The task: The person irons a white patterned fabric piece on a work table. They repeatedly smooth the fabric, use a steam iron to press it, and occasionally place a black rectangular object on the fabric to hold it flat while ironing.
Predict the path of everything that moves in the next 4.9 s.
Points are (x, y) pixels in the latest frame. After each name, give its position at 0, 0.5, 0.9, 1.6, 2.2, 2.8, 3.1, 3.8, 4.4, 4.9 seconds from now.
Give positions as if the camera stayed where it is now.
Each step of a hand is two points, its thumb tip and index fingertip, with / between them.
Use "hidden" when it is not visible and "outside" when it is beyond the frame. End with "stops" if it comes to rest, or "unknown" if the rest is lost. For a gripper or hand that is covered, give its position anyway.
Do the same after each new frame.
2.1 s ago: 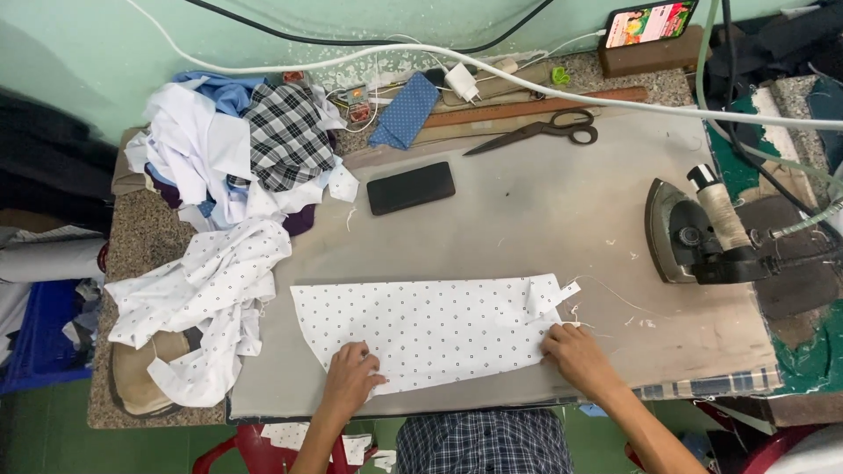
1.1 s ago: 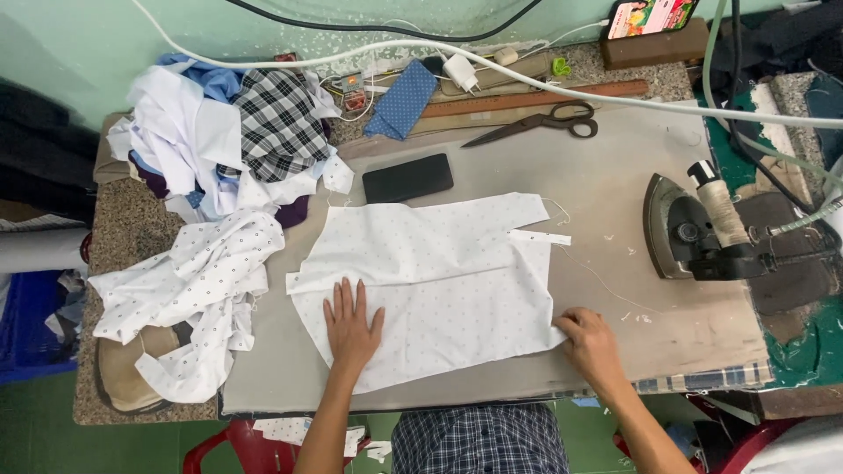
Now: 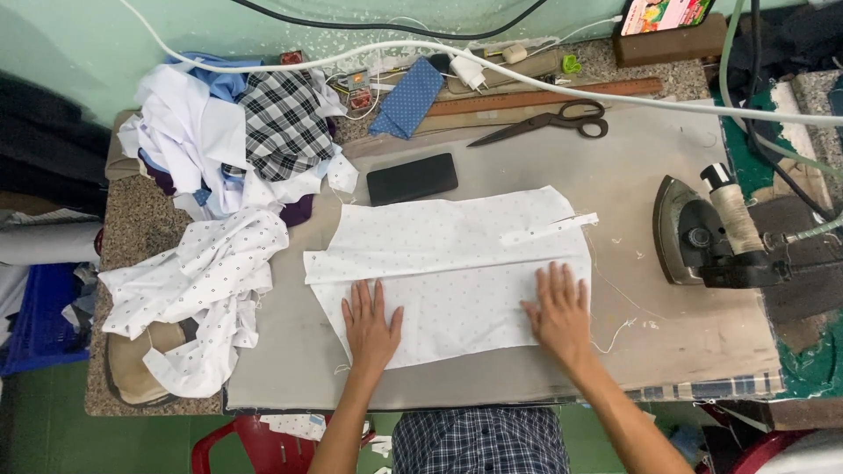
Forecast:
black rectangular block: (412, 179) (412, 179) (413, 179) (511, 301) (581, 327) stops
steam iron: (707, 234) (707, 234) (707, 234) (703, 236) (541, 275) (323, 295) (324, 296) (345, 344) (347, 344) (356, 364)
left hand: (400, 308)/(380, 283) (368, 313)/(337, 291) (422, 198)/(416, 165) (538, 313)/(520, 278) (393, 335)/(360, 322) (353, 365)/(326, 347) (350, 371)/(334, 361) (347, 389)/(343, 392) (345, 393)/(343, 397) (393, 405)/(340, 389)
right hand: (522, 300)/(537, 269) (551, 327)/(575, 294) (568, 339)/(576, 312) (728, 236)/(742, 218) (519, 268)/(526, 237) (286, 289)/(310, 279) (285, 287)/(312, 276) (308, 341)/(334, 326) (309, 342)/(335, 326) (322, 359)/(346, 351)

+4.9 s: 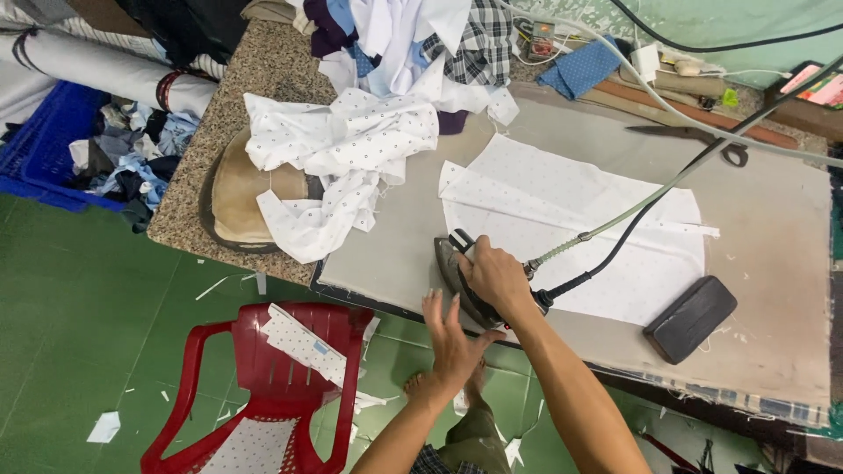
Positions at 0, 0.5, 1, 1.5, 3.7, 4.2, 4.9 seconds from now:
black rectangular block: (690, 319) (690, 319) (690, 319) (690, 319) (679, 305) (530, 299) (470, 294)
steam iron: (481, 279) (479, 280) (500, 276) (593, 289) (547, 286) (473, 248) (453, 202)
left hand: (503, 330)/(457, 297) (463, 356)/(430, 327) (456, 342)/(424, 326) (489, 302)/(469, 277) (751, 315)/(749, 300) (549, 306)/(556, 279) (492, 301)/(491, 273)
right hand: (461, 259)/(481, 261) (455, 256)/(481, 263) (466, 287)/(480, 263) (569, 306)/(575, 290) (522, 292)/(534, 277) (443, 253)/(455, 235) (423, 201)/(442, 192)

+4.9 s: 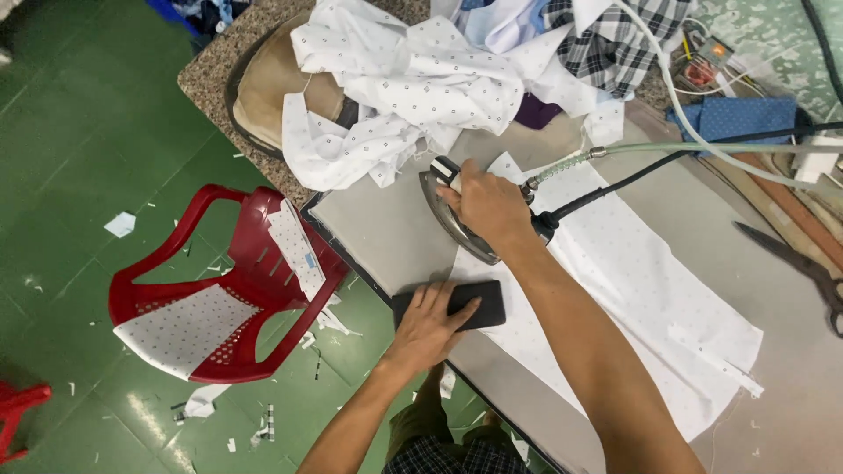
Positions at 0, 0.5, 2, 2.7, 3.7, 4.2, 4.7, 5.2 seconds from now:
black rectangular block: (449, 307) (439, 265) (554, 359) (519, 277) (660, 443) (627, 387) (437, 259) (409, 258)
steam iron: (477, 211) (523, 329) outside (642, 393) outside outside outside (521, 337)
left hand: (464, 329)/(478, 302) (449, 278)/(459, 248) (538, 377)/(569, 341) (514, 300)/(536, 271) (646, 468)/(679, 452) (628, 412)/(648, 378) (452, 276)/(462, 242) (400, 286)/(442, 255)
right hand: (445, 193)/(471, 193) (481, 337)/(498, 321) outside (633, 353)/(634, 361) outside outside (738, 466)/(755, 453) (485, 342)/(491, 312)

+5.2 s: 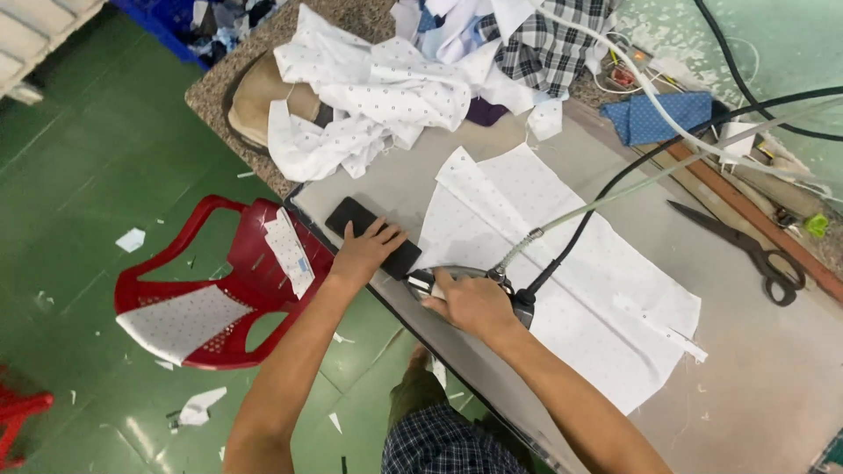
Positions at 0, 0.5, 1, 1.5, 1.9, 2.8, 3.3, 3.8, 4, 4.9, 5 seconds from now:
black rectangular block: (374, 237) (412, 269) (412, 269) (412, 269) (412, 269) (412, 269) (422, 271) (573, 401) (601, 426) (379, 206) (382, 194)
steam iron: (468, 298) (537, 356) (564, 380) (572, 392) (573, 393) (626, 446) (615, 411) (654, 469) outside outside outside
left hand: (367, 264)/(406, 236) (430, 328)/(439, 305) (617, 462)/(594, 433) (622, 459)/(604, 426) (621, 465)/(607, 433) (472, 439)/(469, 420) (409, 293)/(447, 269) (535, 404)/(573, 387) (562, 433)/(601, 413) (367, 232)/(369, 198) (370, 217)/(371, 184)
right hand: (434, 300)/(443, 278) (502, 355)/(517, 343) (526, 374)/(548, 359) (537, 387)/(550, 369) (538, 390)/(555, 376) (589, 429)/(610, 419) (599, 371)/(610, 386) (664, 432)/(663, 460) (735, 461)/outside (680, 437)/(725, 437) (659, 399)/(693, 399)

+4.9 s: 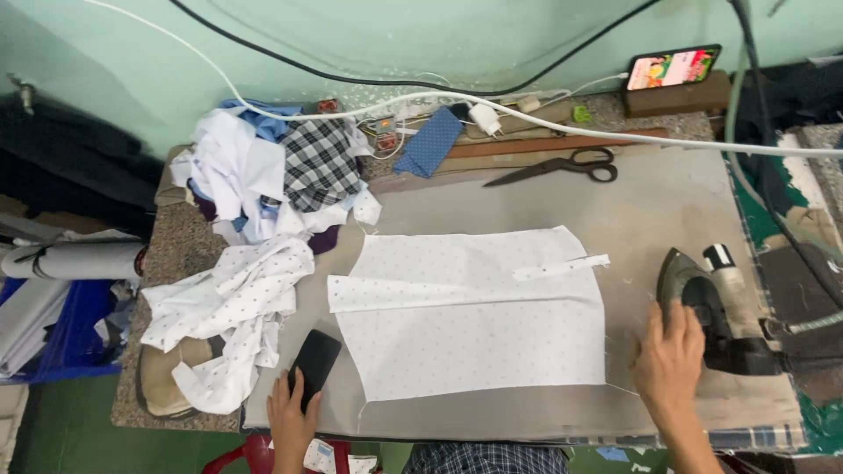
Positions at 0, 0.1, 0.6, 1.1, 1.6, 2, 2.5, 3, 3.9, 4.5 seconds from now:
white dotted fabric sleeve piece: (468, 312) (468, 312) (477, 319) (474, 330) (460, 340) stops
black rectangular block: (310, 369) (305, 358) (293, 357) (293, 357) (293, 357) (271, 352) stops
left hand: (319, 393)/(301, 368) (313, 380)/(294, 357) (401, 252)/(400, 232) (388, 325)/(386, 323) (355, 381)/(338, 357) (316, 365)/(295, 348) (392, 318)/(374, 292) (392, 361)/(378, 336) (391, 384)/(380, 365) (407, 413)/(393, 382)
right hand: (637, 335)/(657, 308) (600, 321)/(618, 300) (561, 248)/(556, 231) (589, 306)/(585, 301) (610, 399)/(591, 368) (596, 398)/(588, 377) (578, 390)/(580, 372) (591, 407)/(596, 388) (578, 399)/(580, 382) (591, 399)/(603, 371)

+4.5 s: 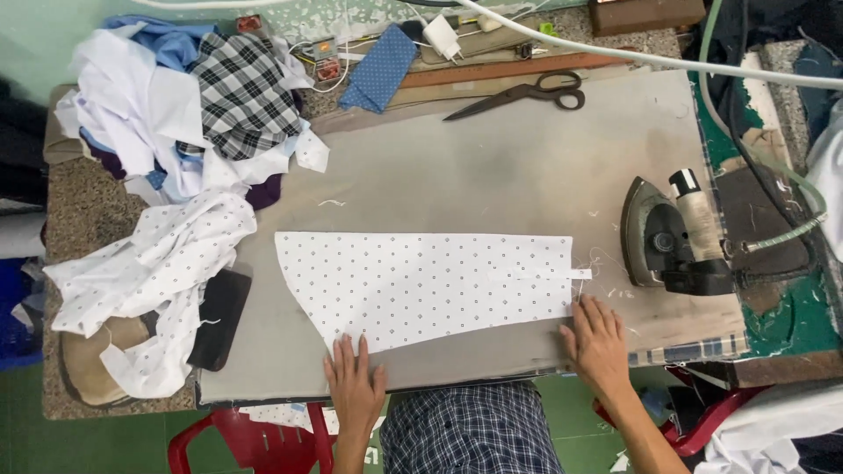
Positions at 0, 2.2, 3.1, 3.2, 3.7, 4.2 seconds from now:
steam iron: (672, 240) (672, 240) (672, 240) (672, 240) (678, 237) (519, 277)
left hand: (379, 366)/(361, 337) (338, 454)/(342, 473) (458, 328)/(449, 312) (456, 331)/(446, 315) (437, 351)/(426, 335) (270, 349)/(245, 340)
right hand: (560, 331)/(570, 303) (521, 319)/(526, 293) (612, 303)/(619, 287) (627, 290)/(640, 272) (684, 207)/(700, 208) (496, 268)/(523, 245)

